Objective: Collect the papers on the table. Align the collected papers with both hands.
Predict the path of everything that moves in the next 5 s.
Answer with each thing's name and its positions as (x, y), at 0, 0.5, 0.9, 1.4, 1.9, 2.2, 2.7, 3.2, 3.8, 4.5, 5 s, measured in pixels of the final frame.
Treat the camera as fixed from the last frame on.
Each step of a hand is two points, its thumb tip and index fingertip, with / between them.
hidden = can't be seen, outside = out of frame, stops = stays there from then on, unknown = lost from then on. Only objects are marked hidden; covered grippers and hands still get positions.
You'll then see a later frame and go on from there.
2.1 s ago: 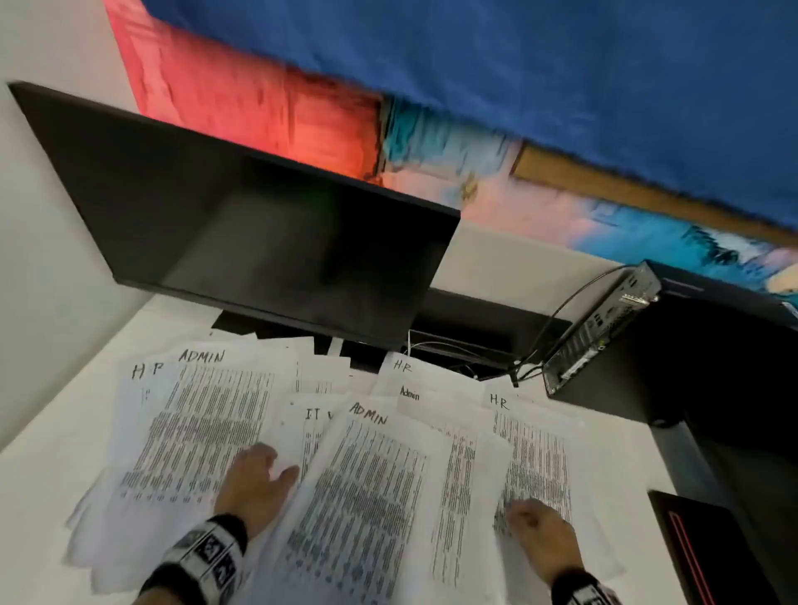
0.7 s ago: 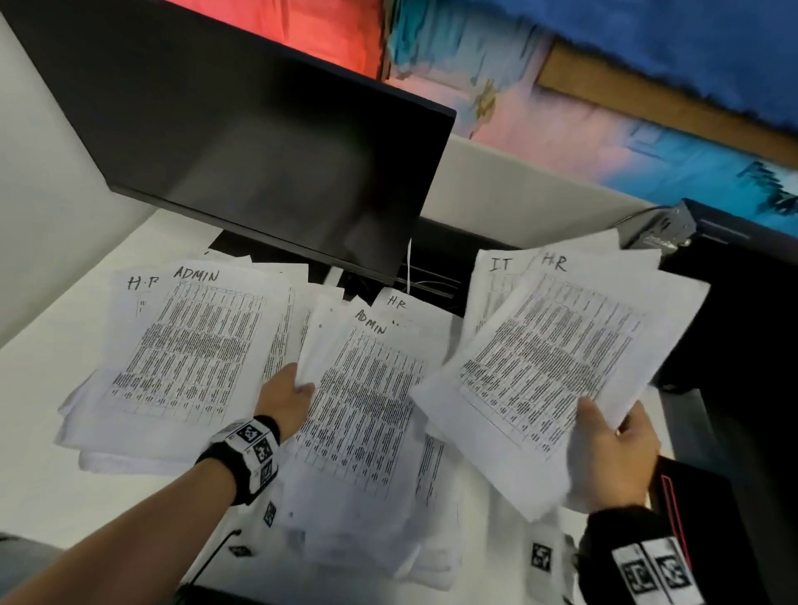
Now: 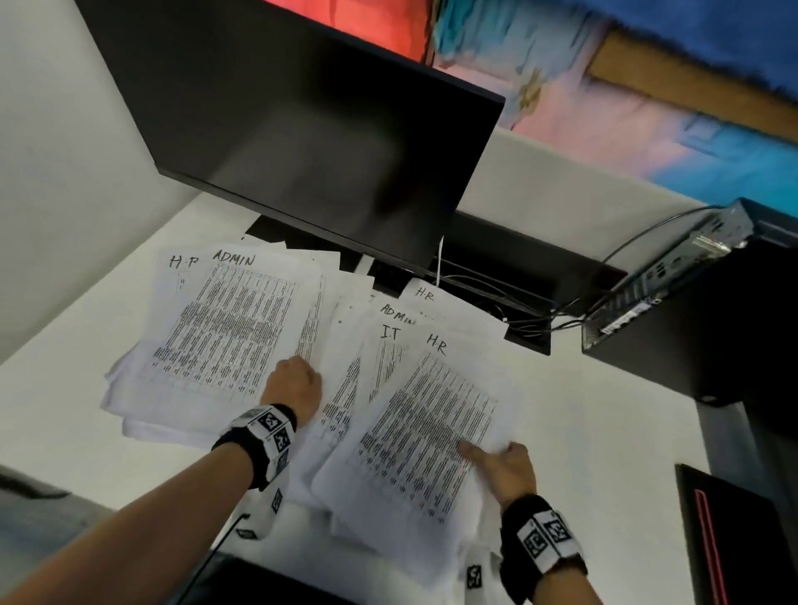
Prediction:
stack of printed papers: (421, 443) (451, 415) (450, 414) (322, 406) (339, 408) (348, 412) (365, 414) (399, 427) (456, 274) (407, 289) (413, 254)
paper pile marked ADMIN: (224, 339) (232, 335) (262, 342) hidden hidden hidden hidden hidden hidden hidden hidden
printed sheet marked IT: hidden hidden hidden (432, 388) (457, 421) (470, 402) (485, 385) hidden hidden hidden hidden
left hand: (317, 370)/(309, 379) (314, 389)/(304, 383) (198, 328)/(159, 315) (260, 336)/(233, 319) (279, 351)/(257, 338) (288, 365)/(263, 340) (294, 339)/(269, 350) (364, 398)/(356, 357) (359, 310)/(332, 247) (327, 266)/(296, 219) (345, 237)/(321, 191)
right hand: (451, 441)/(490, 446) (499, 415)/(504, 408) (484, 433)/(489, 429) (364, 398)/(377, 393) (456, 425)/(494, 444) (507, 401)/(513, 403) (511, 388)/(512, 383) (441, 424)/(470, 422) (514, 340)/(520, 311) (426, 338)/(442, 308) (441, 303)/(449, 279)

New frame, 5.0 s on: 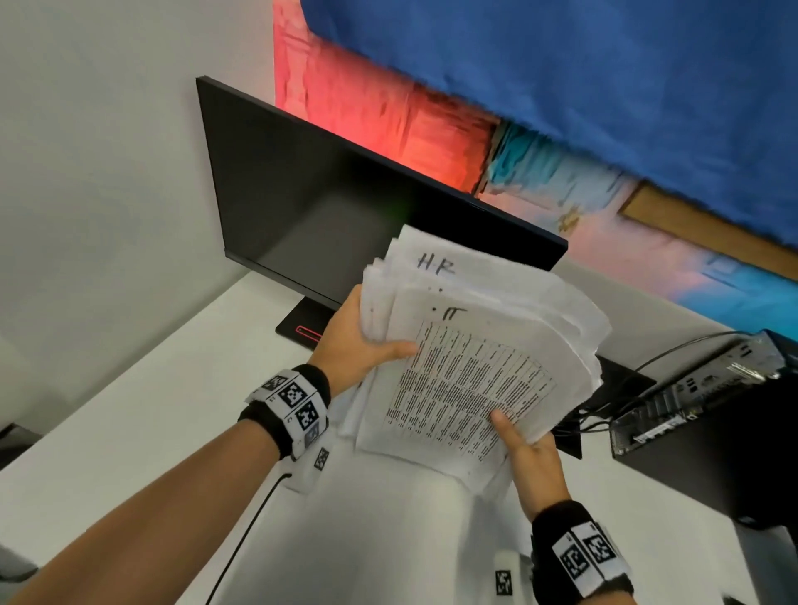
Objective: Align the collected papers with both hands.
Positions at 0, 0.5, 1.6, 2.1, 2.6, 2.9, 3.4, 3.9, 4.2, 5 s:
stack of printed papers: (471, 362) (439, 325) (420, 414) (434, 401) (427, 408) (426, 400) (431, 401) (430, 398) (435, 399) (443, 389)
left hand: (420, 348)/(395, 301) (357, 318)/(360, 303) (339, 366)/(328, 344) (356, 364)/(339, 340) (336, 312)/(335, 322) (362, 319)/(339, 311) (373, 368)/(360, 343) (360, 340)/(348, 333) (350, 318)/(341, 333) (368, 375)/(359, 352)
right hand: (497, 412)/(503, 388) (488, 461)/(486, 456) (492, 461)/(503, 437) (495, 457)/(512, 428) (517, 419)/(532, 398) (542, 402)/(530, 392) (500, 454)/(510, 421) (502, 443)/(507, 417) (497, 423)/(510, 411) (503, 443)/(509, 431)

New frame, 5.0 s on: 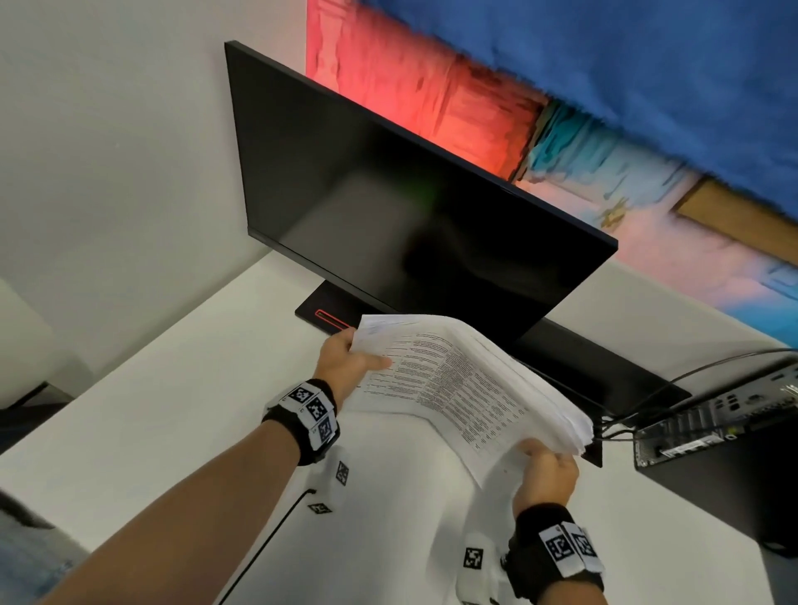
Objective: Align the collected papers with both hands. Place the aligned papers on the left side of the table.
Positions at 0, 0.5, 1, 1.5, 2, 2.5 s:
stack of printed papers: (464, 387) (462, 397) (489, 375) (457, 421) (378, 382) (181, 423)
left hand: (388, 368)/(379, 343) (394, 363)/(387, 356) (482, 329)/(451, 259) (395, 432)/(369, 398) (300, 364)/(304, 364) (110, 392)/(99, 387)
right hand: (523, 448)/(530, 436) (525, 446)/(545, 424) (519, 397)/(519, 388) (435, 478)/(456, 449) (388, 424)/(400, 404) (342, 492)/(350, 489)

